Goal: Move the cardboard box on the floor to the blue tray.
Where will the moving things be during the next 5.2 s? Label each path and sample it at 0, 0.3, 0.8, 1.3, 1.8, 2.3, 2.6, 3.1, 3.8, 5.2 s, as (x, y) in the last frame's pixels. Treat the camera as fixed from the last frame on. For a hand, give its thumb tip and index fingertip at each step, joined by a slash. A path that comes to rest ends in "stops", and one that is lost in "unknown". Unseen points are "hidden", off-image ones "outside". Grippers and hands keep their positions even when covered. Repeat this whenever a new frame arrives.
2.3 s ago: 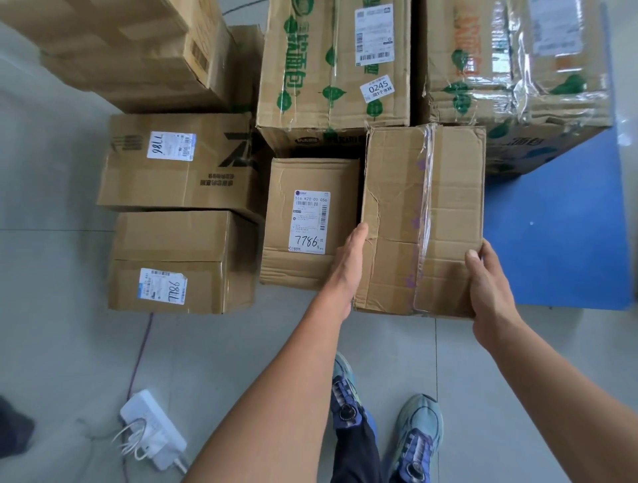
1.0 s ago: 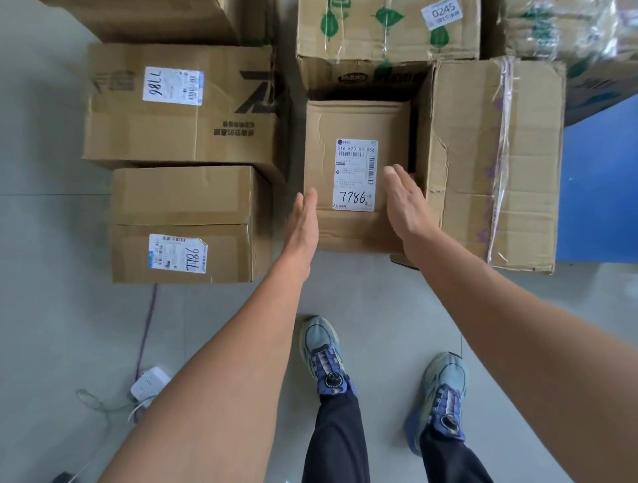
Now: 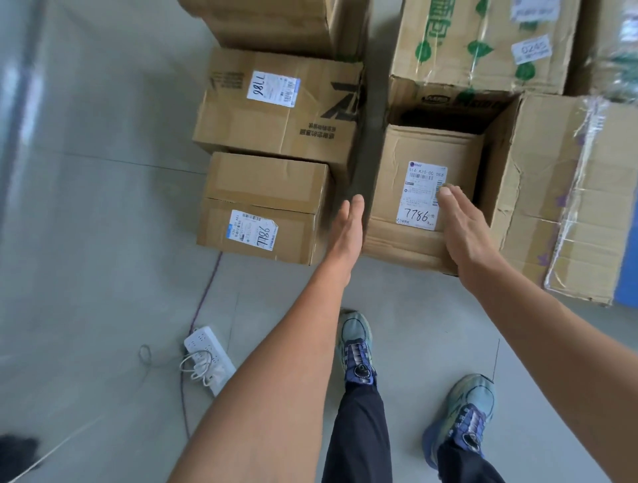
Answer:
cardboard box with blue-cornered 7786 label: (264, 208) (264, 208) (264, 208) (234, 214) (234, 223) (220, 206) (209, 185) (560, 71) outside outside
left hand: (359, 194)/(350, 196) (292, 210)/(290, 213) (249, 227)/(253, 228) (227, 239)/(232, 248) (205, 251)/(207, 268) (153, 223)/(172, 232) (115, 199)/(139, 212) outside/(448, 71) outside outside
right hand: (442, 189)/(440, 183) (353, 187)/(355, 185) (299, 179)/(315, 182) (282, 213)/(300, 205) (268, 203)/(285, 203) (270, 187)/(283, 194) (284, 175)/(292, 184) outside unknown

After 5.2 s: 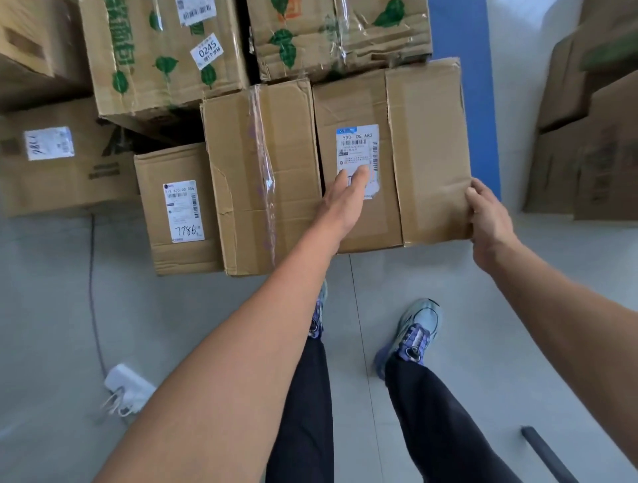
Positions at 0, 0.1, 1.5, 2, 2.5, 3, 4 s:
left hand: (368, 166)/(362, 170) (364, 171)/(365, 177) (467, 113)/(431, 116) unknown
right hand: (468, 191)/(462, 180) (466, 195)/(459, 178) (608, 154)/(605, 134) unknown

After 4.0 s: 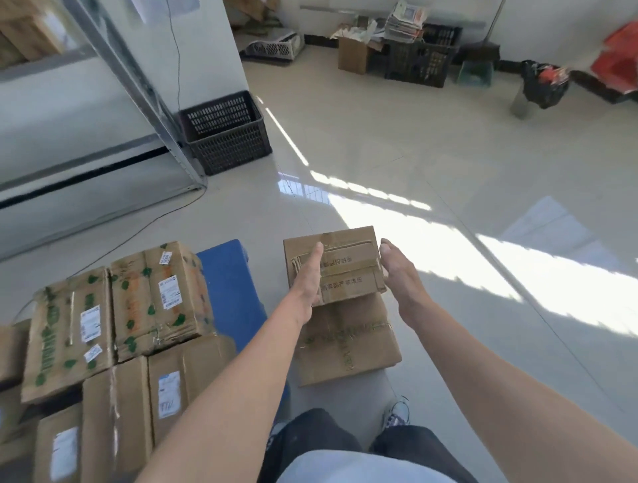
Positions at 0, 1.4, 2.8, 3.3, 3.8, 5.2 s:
small worn cardboard box with black lettering: (339, 272) (339, 270) (289, 286) (243, 336) (255, 350) (252, 367)
left hand: (322, 243)/(330, 250) (305, 236)/(299, 257) (262, 322)/(267, 334) (232, 387)/(246, 385) (244, 398)/(254, 400) (247, 406)/(251, 410)
right hand: (382, 244)/(373, 250) (350, 201)/(347, 212) (285, 234)/(287, 236) (220, 307)/(217, 307) (233, 330)/(230, 334) (234, 336)/(224, 328)

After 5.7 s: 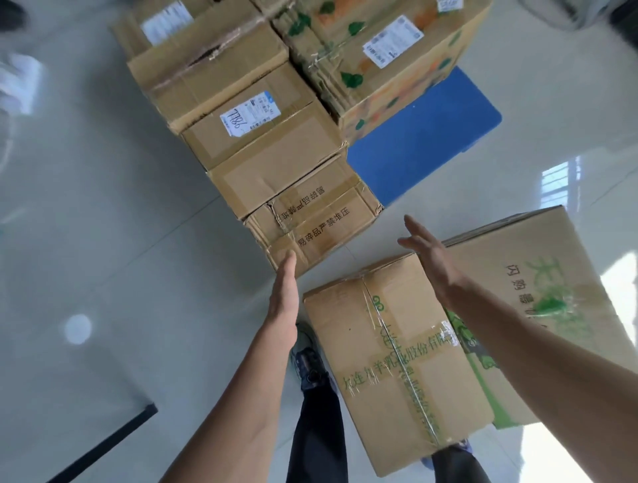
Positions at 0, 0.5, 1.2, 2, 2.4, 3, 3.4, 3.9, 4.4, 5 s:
cardboard box with crossed green-lettered tape: (397, 361) (397, 361) (396, 357) (393, 310) (291, 160) (196, 13) outside outside outside outside
left hand: (291, 249)/(285, 251) (353, 270)/(339, 268) (370, 280)/(350, 267) (285, 177)/(279, 181) outside/(157, 28) outside outside outside outside outside
right hand: (400, 241)/(399, 215) (440, 344)/(442, 316) (442, 441)/(462, 424) (475, 407)/(508, 376) (364, 211)/(390, 186) (265, 9)/outside outside outside outside outside

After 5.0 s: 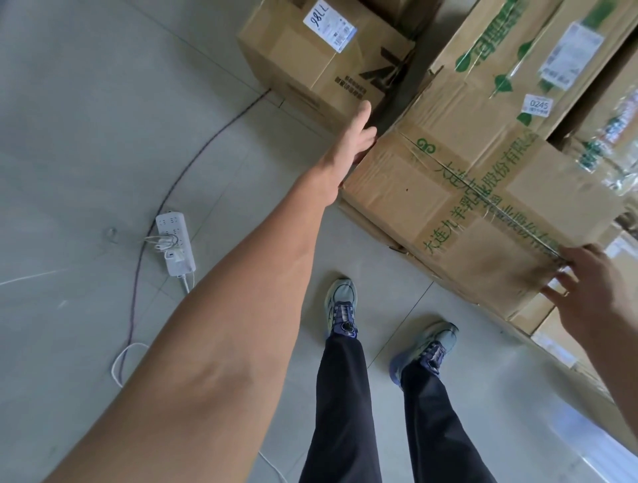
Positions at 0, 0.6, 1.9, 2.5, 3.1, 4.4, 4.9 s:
cardboard box with crossed green-lettered tape: (478, 196) (477, 191) (471, 214) (479, 175) (415, 118) (432, 132) (432, 132)
left hand: (367, 105)/(375, 132) (382, 102)/(372, 118) (417, 93)/(393, 96) (363, 116)/(356, 134) (315, 150)/(304, 164) (368, 127)/(336, 122) (602, 145)/(544, 134)
right hand: (559, 252)/(567, 255) (555, 245)/(569, 240) (572, 273)/(561, 277) (615, 174)/(629, 176) (537, 61)/(542, 50) (573, 101)/(600, 79) outside

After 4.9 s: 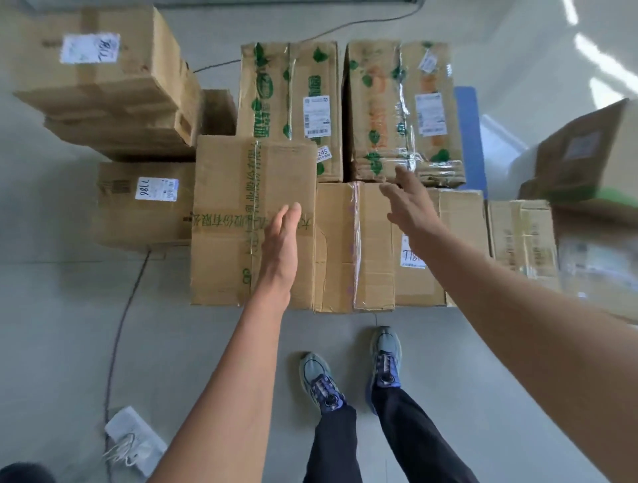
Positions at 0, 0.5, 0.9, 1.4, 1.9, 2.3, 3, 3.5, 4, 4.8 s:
cardboard box with black cat logo and green stripe: (593, 159) (593, 159) (593, 159) (593, 159) (609, 175) (609, 178) outside (520, 107) (408, 171) (391, 200)
left hand: (295, 202)/(288, 199) (532, 183)/(507, 179) outside outside outside outside outside (515, 82)/(466, 94) (362, 174)/(347, 187) (324, 238)/(311, 245)
right hand: (383, 185)/(395, 167) (569, 197)/(578, 185) outside outside outside outside outside outside (482, 186)/(485, 171) (447, 230)/(444, 210)

